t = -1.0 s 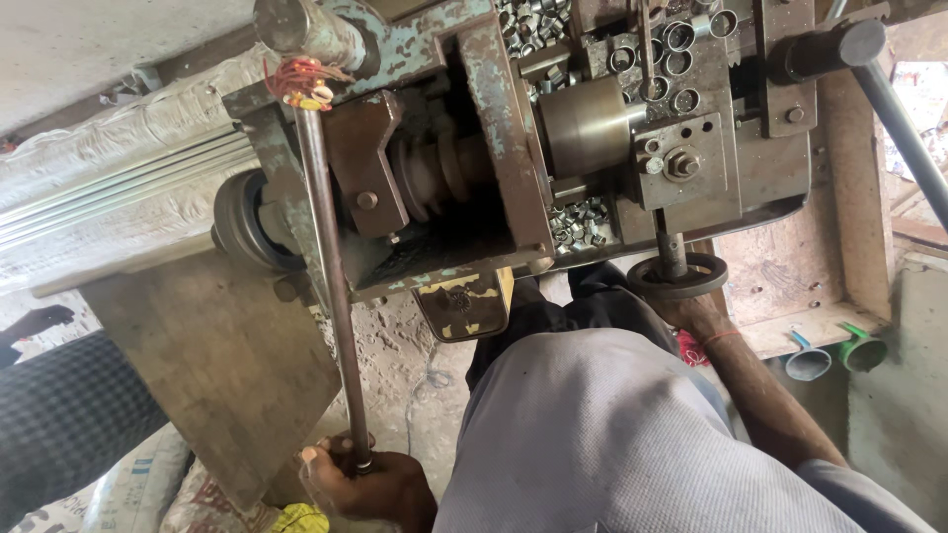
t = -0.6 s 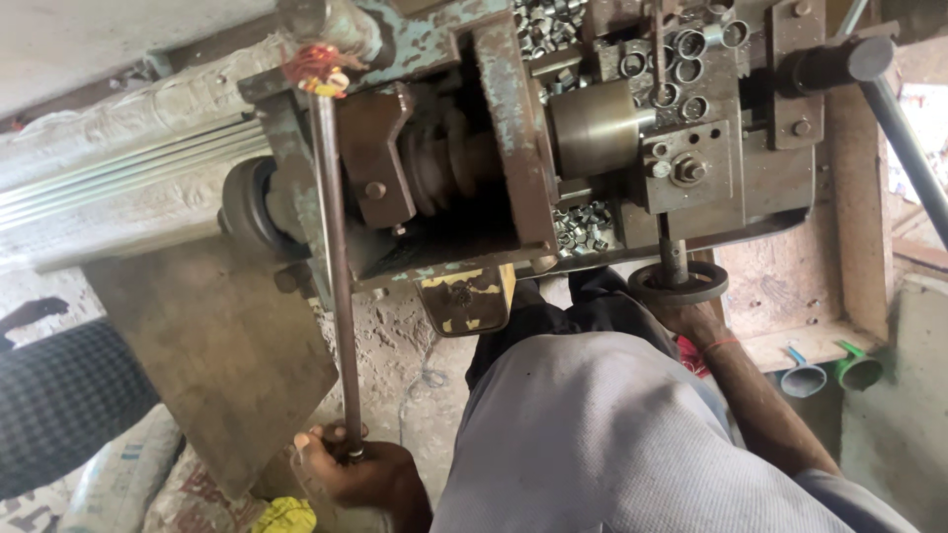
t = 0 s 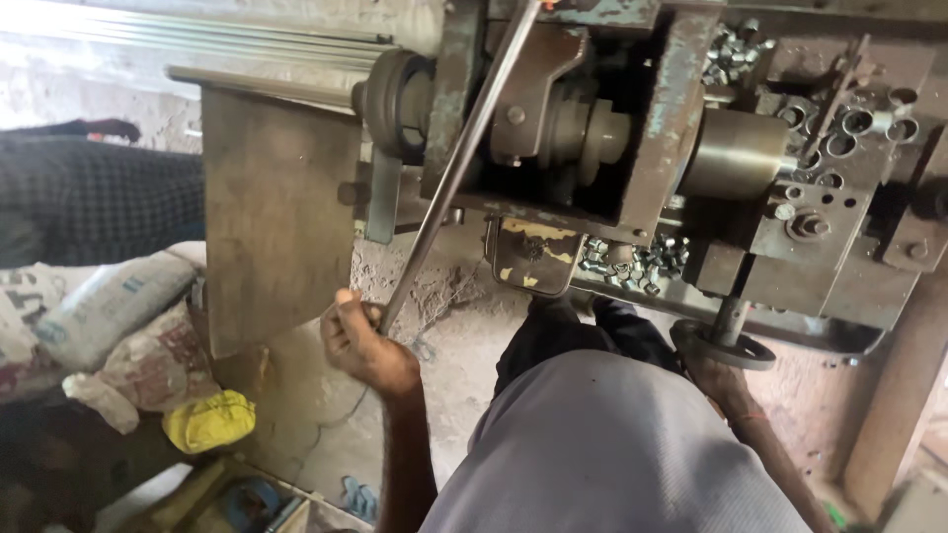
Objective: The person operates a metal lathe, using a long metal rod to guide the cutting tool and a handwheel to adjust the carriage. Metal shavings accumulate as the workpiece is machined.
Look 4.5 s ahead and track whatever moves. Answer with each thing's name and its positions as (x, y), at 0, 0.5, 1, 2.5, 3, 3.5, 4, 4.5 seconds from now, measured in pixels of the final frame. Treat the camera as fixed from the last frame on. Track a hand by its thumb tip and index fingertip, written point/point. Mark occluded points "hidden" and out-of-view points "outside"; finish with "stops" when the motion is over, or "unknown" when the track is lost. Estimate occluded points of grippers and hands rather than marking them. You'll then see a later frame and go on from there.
long steel lever rod: (459, 166) (425, 179) (398, 176) (319, 190) (314, 193) (324, 197) (316, 204) (339, 186)
dark metal handwheel: (723, 345) (702, 327) (676, 346) (683, 356) (681, 355) (691, 354) (685, 356) (684, 357)
left hand: (344, 298)/(359, 304) (335, 298)/(351, 298) (306, 292)/(324, 296) (182, 277)/(208, 285) (195, 270)/(213, 280) (200, 264)/(211, 277) (224, 284)/(233, 292) (220, 289)/(213, 271)
right hand: (681, 340)/(677, 340) (664, 330)/(661, 323) (653, 344)/(656, 343) (627, 353)/(618, 366) (652, 351)/(651, 344) (747, 369)/(693, 376) (764, 374)/(702, 400) (715, 369)/(675, 393)

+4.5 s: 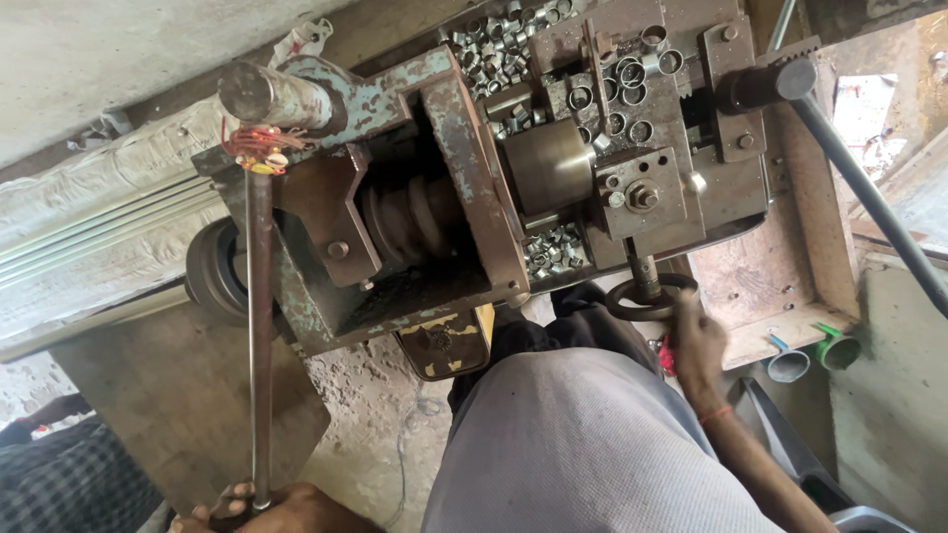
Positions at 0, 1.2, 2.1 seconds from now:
long steel lever rod: (261, 339) (312, 323) (333, 323)
dark metal handwheel: (652, 296) (647, 285) (653, 256)
left hand: (215, 508)/(200, 496) (332, 464)/(342, 452) (386, 446)/(380, 431)
right hand: (682, 299)/(660, 330) (633, 319)/(623, 322) (638, 283)/(615, 269)

